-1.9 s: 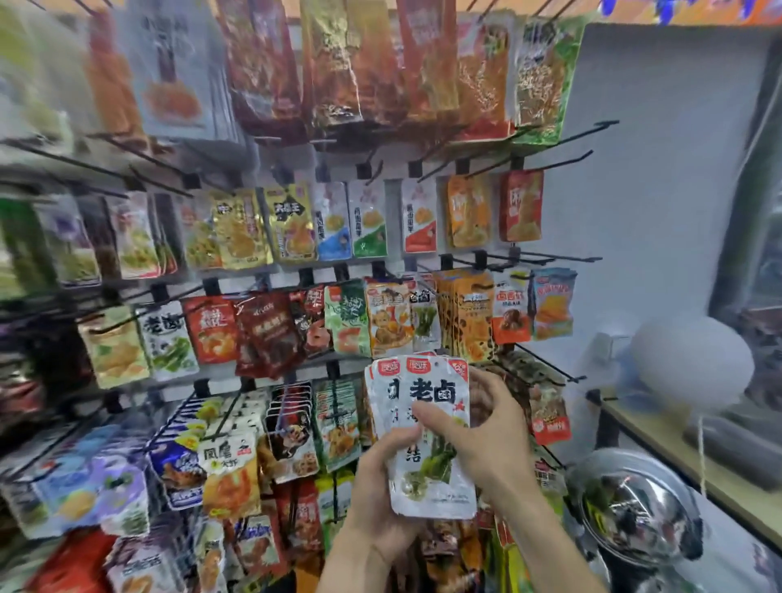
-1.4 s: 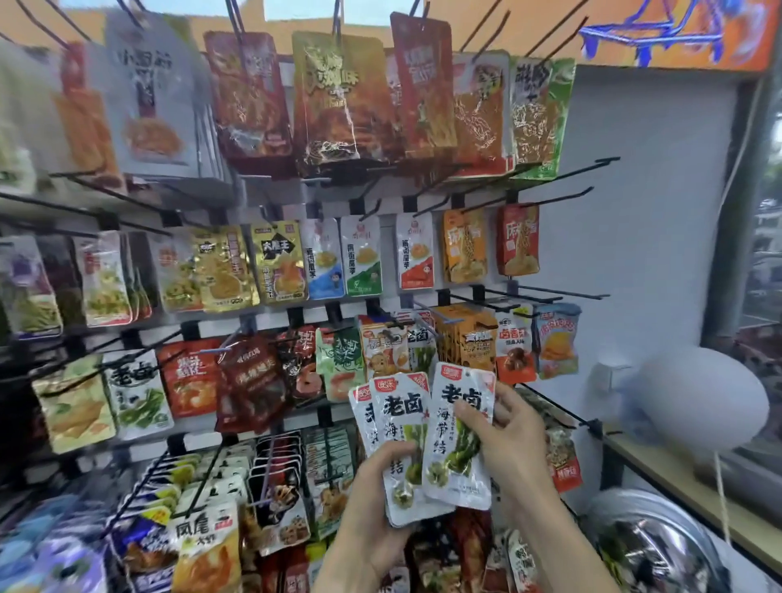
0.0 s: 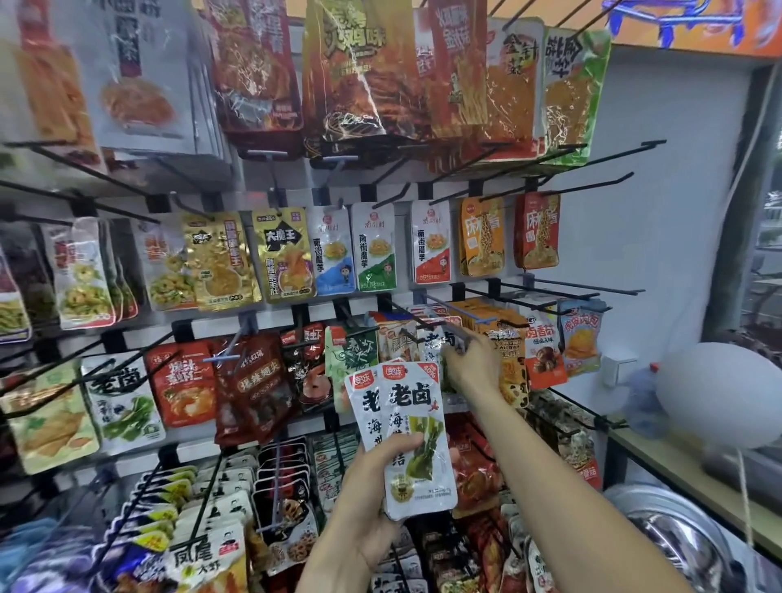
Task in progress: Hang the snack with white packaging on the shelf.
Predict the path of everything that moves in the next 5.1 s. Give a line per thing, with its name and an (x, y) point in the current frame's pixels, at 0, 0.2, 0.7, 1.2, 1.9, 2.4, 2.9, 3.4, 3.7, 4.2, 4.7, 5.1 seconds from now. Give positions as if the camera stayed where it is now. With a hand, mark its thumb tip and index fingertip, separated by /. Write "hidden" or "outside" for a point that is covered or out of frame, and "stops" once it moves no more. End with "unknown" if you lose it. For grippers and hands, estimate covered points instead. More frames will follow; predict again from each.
white snack packet: (415, 438) (421, 442) (447, 454) (477, 393) (466, 381) (448, 346) (448, 346) hidden hidden hidden hidden hidden
white snack packet: hidden hidden (393, 421) (410, 438) (405, 441) (422, 442) (468, 427) (478, 383) (476, 387) (449, 360) (447, 347) hidden
white snack packet: hidden hidden hidden hidden hidden hidden (411, 415) (409, 436) (406, 435) (406, 434) (444, 444) (477, 407)
left hand: (430, 448)/(433, 431) (444, 450)/(427, 431) (440, 435)/(437, 432) (417, 398)/(410, 409) (423, 410)/(411, 410) (439, 425)/(429, 411) (448, 411)/(442, 405) (422, 408)/(406, 408) (419, 406)/(392, 399) (423, 414)/(407, 397) (460, 431)/(444, 409) (440, 405)/(427, 398)
right hand: (444, 344)/(446, 323) (458, 361)/(466, 343) (443, 409)/(477, 394) (476, 355)/(486, 339) (468, 348)/(470, 332) (441, 375)/(452, 380) (472, 381)/(503, 372) (484, 344)/(484, 328) (481, 347)/(481, 329) (454, 346)/(463, 328) (443, 409)/(461, 403) (489, 375)/(498, 361)

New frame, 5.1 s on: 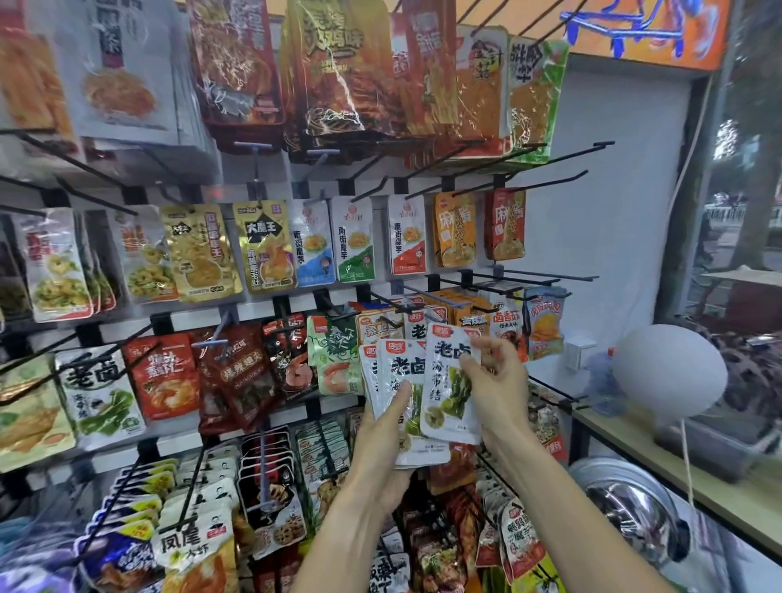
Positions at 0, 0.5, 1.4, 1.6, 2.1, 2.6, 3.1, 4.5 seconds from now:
white snack packet: (452, 384) (452, 366) (425, 328) hidden hidden hidden hidden hidden
white snack packet: (404, 397) (386, 408) (425, 410) (446, 390) (451, 369) (430, 356) (426, 326) hidden
white snack packet: hidden hidden hidden (402, 393) (391, 409) (390, 406) (432, 406) (431, 326)
white snack packet: hidden hidden hidden hidden hidden hidden (388, 375) (434, 406)
left hand: (418, 382)/(406, 378) (389, 390)/(389, 389) (419, 386)/(415, 379) (409, 374)/(399, 387) (388, 386)/(386, 381) (382, 385)/(383, 378) (407, 366)/(388, 374) (428, 372)/(406, 370)
right hand: (463, 355)/(470, 341) (462, 335)/(457, 314) (421, 374)/(451, 355) (452, 359)/(482, 342) (452, 336)/(454, 312) (426, 331)/(431, 313) (427, 371)/(467, 356) (427, 365)/(461, 359)

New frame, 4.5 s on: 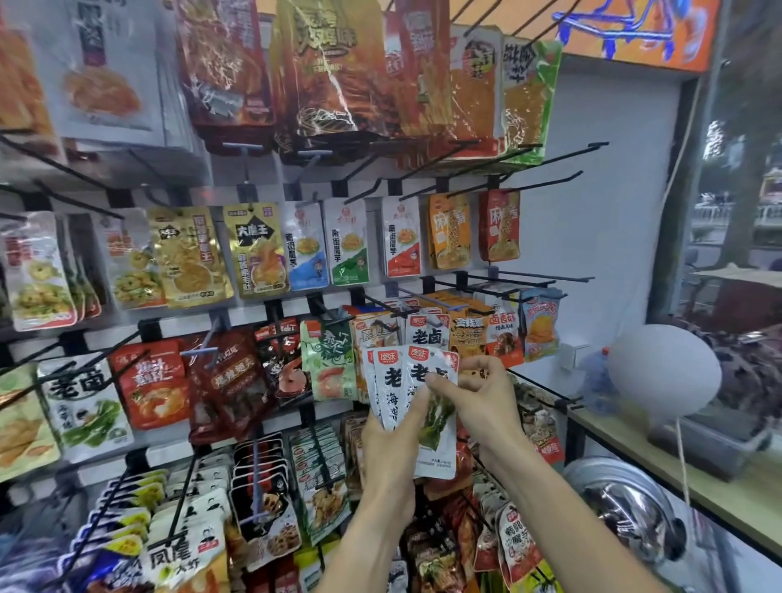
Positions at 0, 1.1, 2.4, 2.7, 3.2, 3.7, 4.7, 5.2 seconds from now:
white snack packet: (431, 412) (453, 378) hidden hidden hidden hidden hidden hidden
white snack packet: (389, 389) (385, 412) (447, 374) (449, 368) (445, 373) (431, 352) hidden hidden
white snack packet: hidden hidden (401, 400) (411, 402) (395, 410) (398, 407) (449, 371) (437, 359)
left hand: (425, 378)/(402, 375) (368, 385)/(344, 383) (431, 393)/(419, 382) (439, 407)/(427, 388) (420, 401)/(405, 390) (397, 384)/(400, 371) (445, 373)/(430, 329) (430, 368)/(412, 317)
right hand: (424, 370)/(458, 363) (448, 341)/(452, 318) (453, 339)/(457, 324) (445, 323)/(453, 314) (443, 328)/(449, 317) (445, 345)/(451, 332) (452, 332)/(458, 316) (437, 342)/(443, 317)

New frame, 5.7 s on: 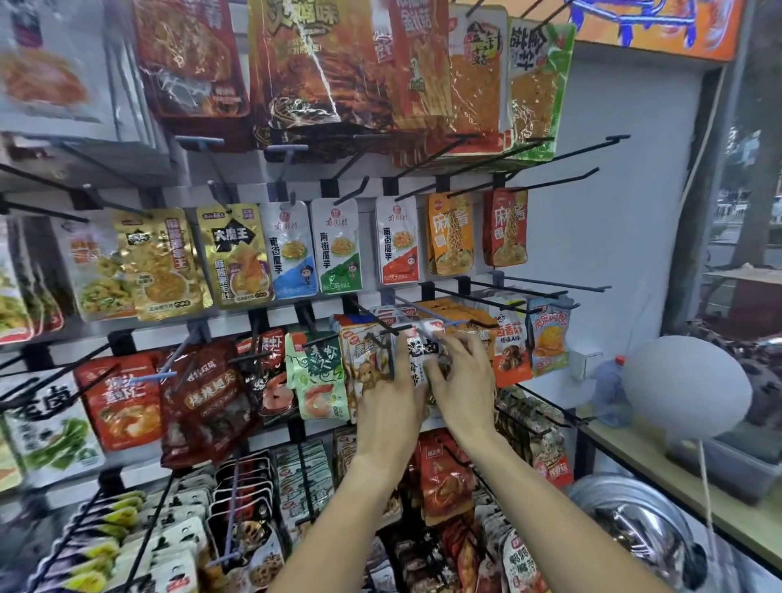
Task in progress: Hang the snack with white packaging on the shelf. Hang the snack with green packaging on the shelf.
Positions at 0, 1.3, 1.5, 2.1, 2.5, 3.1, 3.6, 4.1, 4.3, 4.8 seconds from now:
green snack packet: hidden outside outside outside outside outside outside (396, 540) (371, 500) (325, 431)
green snack packet: hidden hidden hidden hidden hidden hidden hidden hidden (308, 488) (265, 469)
left hand: (423, 373)/(392, 325) outside outside outside outside outside outside (386, 530)/(407, 517) (360, 492)/(367, 483) (265, 466)/(283, 462)
right hand: (432, 362)/(435, 334) outside outside outside outside outside outside (388, 520)/(410, 484) (364, 477)/(390, 450) (332, 408)/(338, 371)

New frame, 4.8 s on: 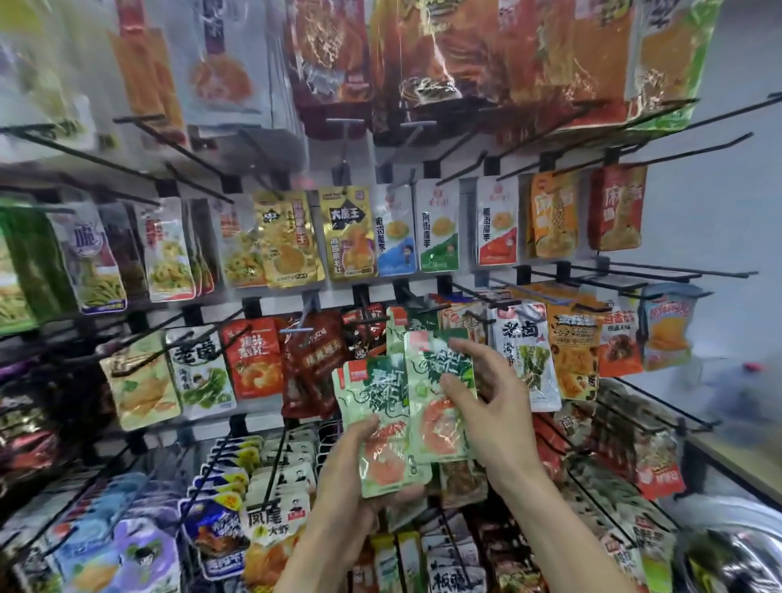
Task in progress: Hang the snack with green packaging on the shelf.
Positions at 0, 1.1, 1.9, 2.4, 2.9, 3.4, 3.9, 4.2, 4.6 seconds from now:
green snack packet: (437, 395) (417, 347) (404, 322) hidden hidden hidden hidden hidden hidden
green snack packet: (380, 423) (378, 413) (434, 395) (437, 386) (417, 348) hidden hidden hidden hidden
green snack packet: hidden hidden (377, 394) (374, 412) (378, 413) (440, 391) (441, 391) (437, 395) (437, 399)
green snack packet: hidden hidden hidden hidden (325, 393) (379, 394) (383, 393) (381, 395) (376, 398)
left hand: (383, 420)/(394, 421) (374, 406)/(383, 406) (407, 402)/(410, 396) (386, 400)/(386, 398) (366, 410)/(376, 413) (421, 407)/(427, 405) (421, 409)/(420, 404) (422, 415)/(412, 399) (420, 420)/(405, 393)
right hand: (442, 375)/(449, 341) (422, 359)/(430, 335) (429, 362)/(444, 340) (427, 353)/(439, 327) (429, 361)/(441, 331) (433, 355)/(453, 327) (430, 357)/(448, 325) stops

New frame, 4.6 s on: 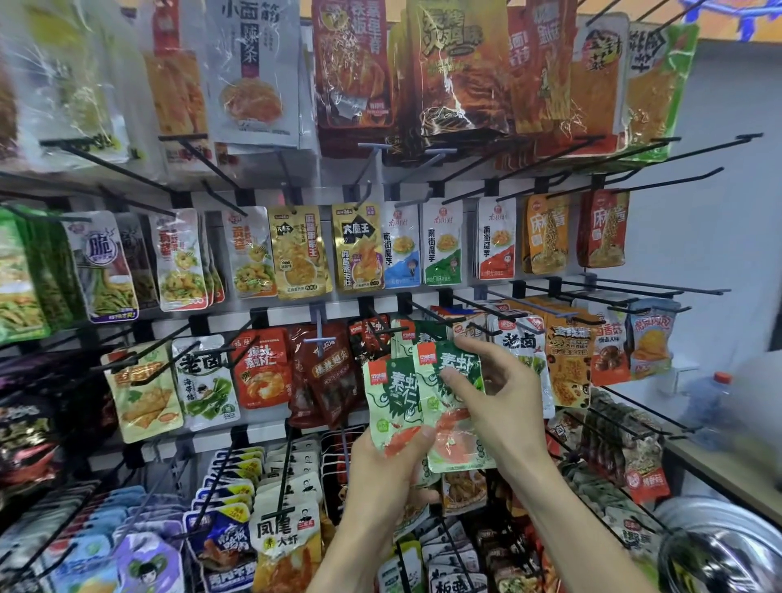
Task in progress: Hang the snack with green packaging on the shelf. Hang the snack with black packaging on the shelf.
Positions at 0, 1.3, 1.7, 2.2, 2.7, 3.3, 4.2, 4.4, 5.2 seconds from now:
green snack packet: (393, 405) (444, 400) (448, 393) (432, 379) (424, 369) hidden hidden hidden hidden
left hand: (437, 425)/(420, 400) (426, 359)/(433, 366) (432, 338)/(435, 351) (421, 349)/(410, 351) (411, 380)/(386, 363) outside outside outside outside
right hand: (447, 369)/(457, 337) (449, 363)/(469, 349) (451, 352)/(462, 333) (435, 347)/(444, 341) (437, 367)/(449, 360) outside outside outside outside

